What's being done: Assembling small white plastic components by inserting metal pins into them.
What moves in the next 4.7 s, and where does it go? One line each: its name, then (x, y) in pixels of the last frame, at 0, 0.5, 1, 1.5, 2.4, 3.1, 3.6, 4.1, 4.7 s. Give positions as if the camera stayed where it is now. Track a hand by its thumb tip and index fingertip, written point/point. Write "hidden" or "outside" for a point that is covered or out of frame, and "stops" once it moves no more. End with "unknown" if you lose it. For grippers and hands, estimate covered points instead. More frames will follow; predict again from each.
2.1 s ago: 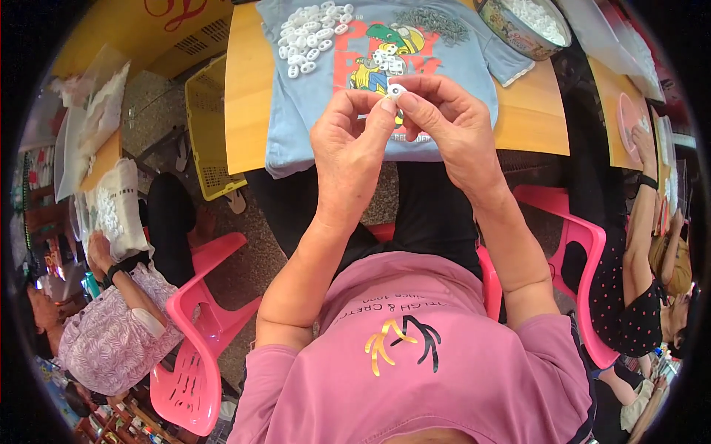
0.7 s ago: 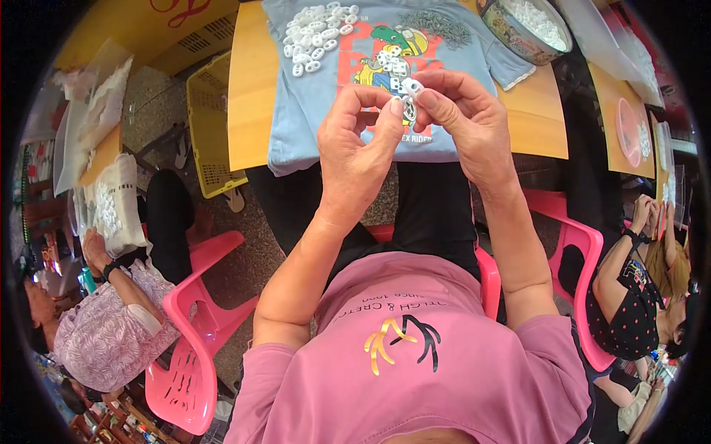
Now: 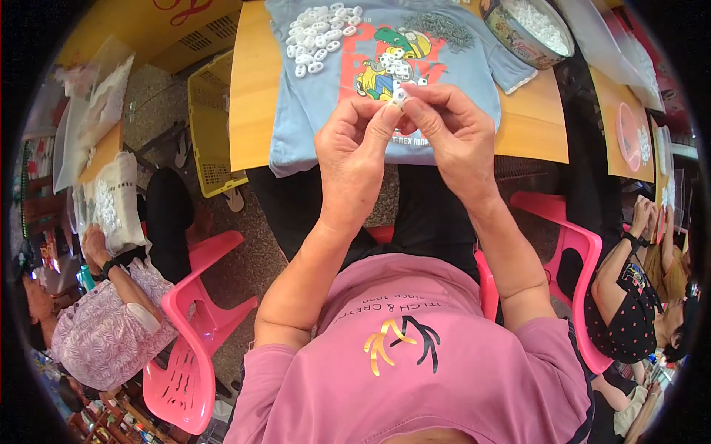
white oval plastic shell: (400, 97) (397, 105) (335, 146) hidden hidden hidden hidden hidden hidden
small white plastic insert: hidden hidden hidden hidden (387, 79) (414, 95) (401, 85) (399, 82) (407, 96)
left hand: (396, 106)/(394, 110) (398, 117)/(397, 94) (344, 155)/(364, 138) (207, 116)/(192, 106) (388, 98)/(388, 86) (409, 102)/(410, 94) (399, 89)/(399, 84) (402, 82)/(401, 81) (408, 101)/(409, 97)
right hand: (410, 108)/(404, 89) (416, 108)/(403, 75) (352, 149)/(347, 89) (404, 58)/(404, 53) (401, 88)/(397, 72) (463, 56)/(463, 50) (457, 51)/(455, 41) (436, 81)/(426, 74) (431, 91)/(425, 83)

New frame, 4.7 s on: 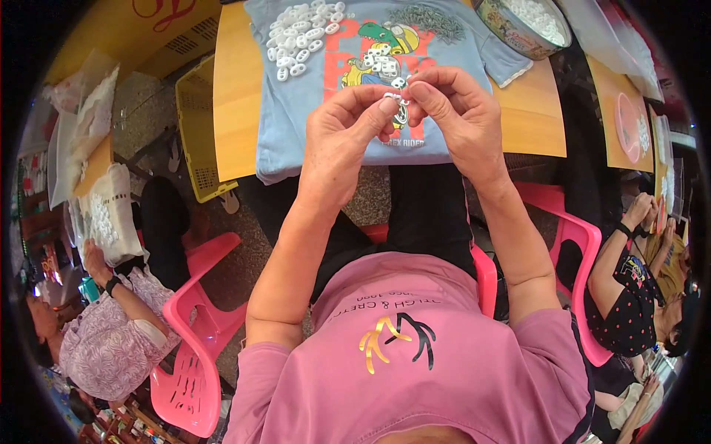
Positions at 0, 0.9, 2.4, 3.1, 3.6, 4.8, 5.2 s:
small white plastic insert: (392, 97) (399, 107) (382, 120) (281, 124) (296, 109) (359, 104) (356, 101)
white oval plastic shell: hidden hidden hidden (301, 69) (321, 71) (375, 87) (372, 91)
left hand: (394, 102)/(395, 97) (400, 116)/(395, 114) (379, 124)/(377, 127) (278, 130)/(283, 128) (294, 114)/(299, 108) (359, 109)/(360, 106) (357, 107)/(357, 105)
right hand: (418, 90)/(411, 81) (413, 101)/(407, 101) (398, 122)/(405, 119) (306, 68)/(301, 60) (327, 63)/(323, 63) (389, 93)/(384, 81) (387, 98)/(380, 84)

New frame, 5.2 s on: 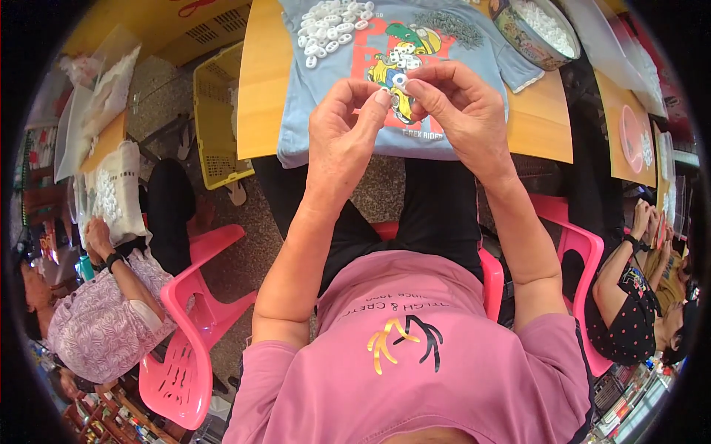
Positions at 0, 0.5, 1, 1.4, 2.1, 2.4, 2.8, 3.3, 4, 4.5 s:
white oval plastic shell: (401, 81) (394, 81) (385, 86) (367, 104) (227, 103) hidden hidden hidden hidden hidden
left hand: (386, 95)/(385, 94) (385, 94)/(382, 94) (381, 95)/(379, 97) (364, 107)/(389, 91) (240, 100)/(237, 84) (221, 101)/(192, 91) (391, 100)/(389, 73) (421, 102)/(423, 86) (428, 82)/(432, 75) (447, 77)/(444, 68)
right hand: (415, 89)/(409, 76) (408, 89)/(400, 74) (397, 92)/(390, 81) (388, 103)/(381, 65) (442, 63)/(437, 59) (475, 57)/(477, 53) (462, 71)/(464, 67) (464, 77)/(465, 74) (470, 103)/(462, 92) (477, 96)/(470, 87)

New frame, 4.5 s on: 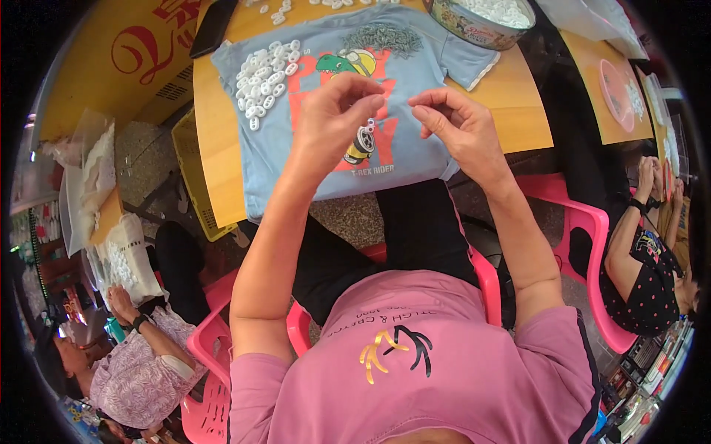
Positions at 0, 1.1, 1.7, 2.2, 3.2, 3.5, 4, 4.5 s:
small white plastic insert: hidden (371, 117) (367, 121) (360, 114) (355, 134) (330, 128) (304, 131) (301, 128)
small metal pin: (409, 107) (385, 109) (378, 115) (364, 109) hidden hidden hidden hidden
left hand: (382, 102)/(378, 93) (369, 124)/(372, 120) (365, 129)/(367, 126) (359, 121)/(360, 121) (353, 144)/(355, 142) (328, 133)/(329, 133) (301, 136)/(305, 134) (299, 134)/(303, 132)
right hand: (419, 112)/(411, 104) (399, 106)/(387, 100) (388, 113)/(378, 110) (374, 111)/(371, 114) (368, 138)/(364, 138) (345, 126)/(344, 125) (300, 68)/(296, 62) (310, 63)/(312, 55)

